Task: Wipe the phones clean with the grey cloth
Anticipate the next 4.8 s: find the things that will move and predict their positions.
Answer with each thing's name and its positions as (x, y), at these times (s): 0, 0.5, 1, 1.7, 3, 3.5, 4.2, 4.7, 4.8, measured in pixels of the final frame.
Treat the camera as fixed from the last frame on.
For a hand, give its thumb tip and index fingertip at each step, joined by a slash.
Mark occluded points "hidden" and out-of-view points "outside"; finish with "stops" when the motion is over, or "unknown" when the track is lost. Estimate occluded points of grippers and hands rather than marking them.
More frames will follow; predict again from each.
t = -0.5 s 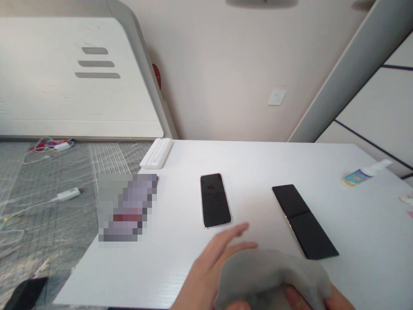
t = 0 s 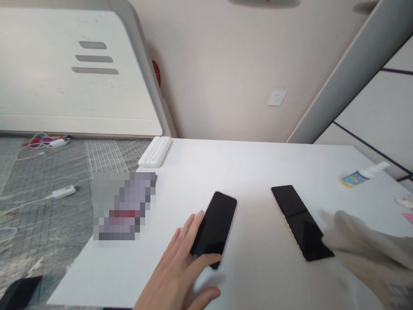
black phone with rounded corners: (214, 228) (219, 244) (242, 270) (246, 281) (247, 257) (244, 255) (243, 253) (245, 251) (247, 253)
clear phone case: (214, 229) (219, 245) (241, 270) (246, 281) (247, 257) (244, 255) (242, 253) (244, 252) (246, 254)
left hand: (212, 278)/(218, 248) (196, 270)/(206, 225) (220, 288)/(230, 240) (231, 298)/(234, 249) (238, 273)/(230, 226) (235, 269)/(230, 226) (231, 266)/(229, 224) (227, 273)/(229, 222) (228, 279)/(231, 224)

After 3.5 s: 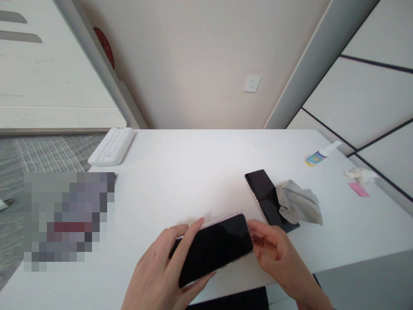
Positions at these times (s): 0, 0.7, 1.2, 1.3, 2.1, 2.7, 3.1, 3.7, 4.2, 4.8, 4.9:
grey cloth: (299, 203) (299, 203) (299, 203) (299, 203) (299, 203) (299, 203) (299, 203) (289, 201) (231, 227) (193, 257) (195, 243)
black phone with rounded corners: (213, 249) (211, 247) (211, 246) (213, 248) (212, 251) (223, 265) (174, 239) (175, 247) (189, 252) (186, 248) (181, 255)
clear phone case: (213, 249) (211, 247) (211, 247) (213, 249) (212, 253) (231, 261) (245, 266) (241, 246) stops
left hand: (206, 263)/(199, 221) (203, 260)/(199, 219) (200, 267)/(199, 217) (201, 273)/(200, 219) (204, 275)/(207, 223) (221, 302)/(206, 233) (179, 254)/(167, 216) (177, 258)/(170, 224) (191, 276)/(179, 222) (175, 285)/(156, 233) (177, 285)/(155, 233)
right hand: (248, 250)/(235, 226) (244, 248)/(227, 228) (256, 242)/(241, 234) (256, 245)/(241, 232) (248, 248)/(239, 222) (249, 243)/(243, 220) (268, 227)/(244, 209) (286, 198)/(286, 188) (241, 233)/(232, 229) outside/(176, 272) (174, 307)/(180, 258)

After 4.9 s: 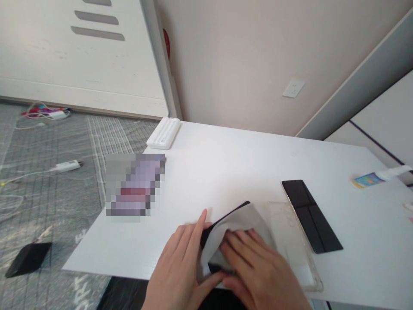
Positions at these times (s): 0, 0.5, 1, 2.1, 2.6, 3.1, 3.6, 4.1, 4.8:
grey cloth: (236, 232) (245, 217) (228, 237) (229, 230) (242, 218) (233, 238) (237, 217) (228, 230) (227, 230)
black phone with rounded corners: (227, 239) (227, 238) (234, 229) (233, 228) (230, 239) (233, 229) (225, 242) (234, 226) (233, 225)
left hand: (210, 266)/(206, 213) (217, 267)/(207, 213) (209, 255)/(205, 210) (211, 264)/(203, 208) (218, 268)/(206, 209) (211, 268)/(207, 211) (215, 264)/(208, 209) (206, 262)/(209, 210) (209, 262)/(208, 211)
right hand: (220, 282)/(220, 242) (214, 272)/(221, 227) (210, 278)/(208, 248) (202, 294)/(208, 243) (217, 288)/(226, 229) (216, 298)/(215, 250) (214, 288)/(220, 229) (215, 284)/(207, 245) (217, 276)/(213, 239)

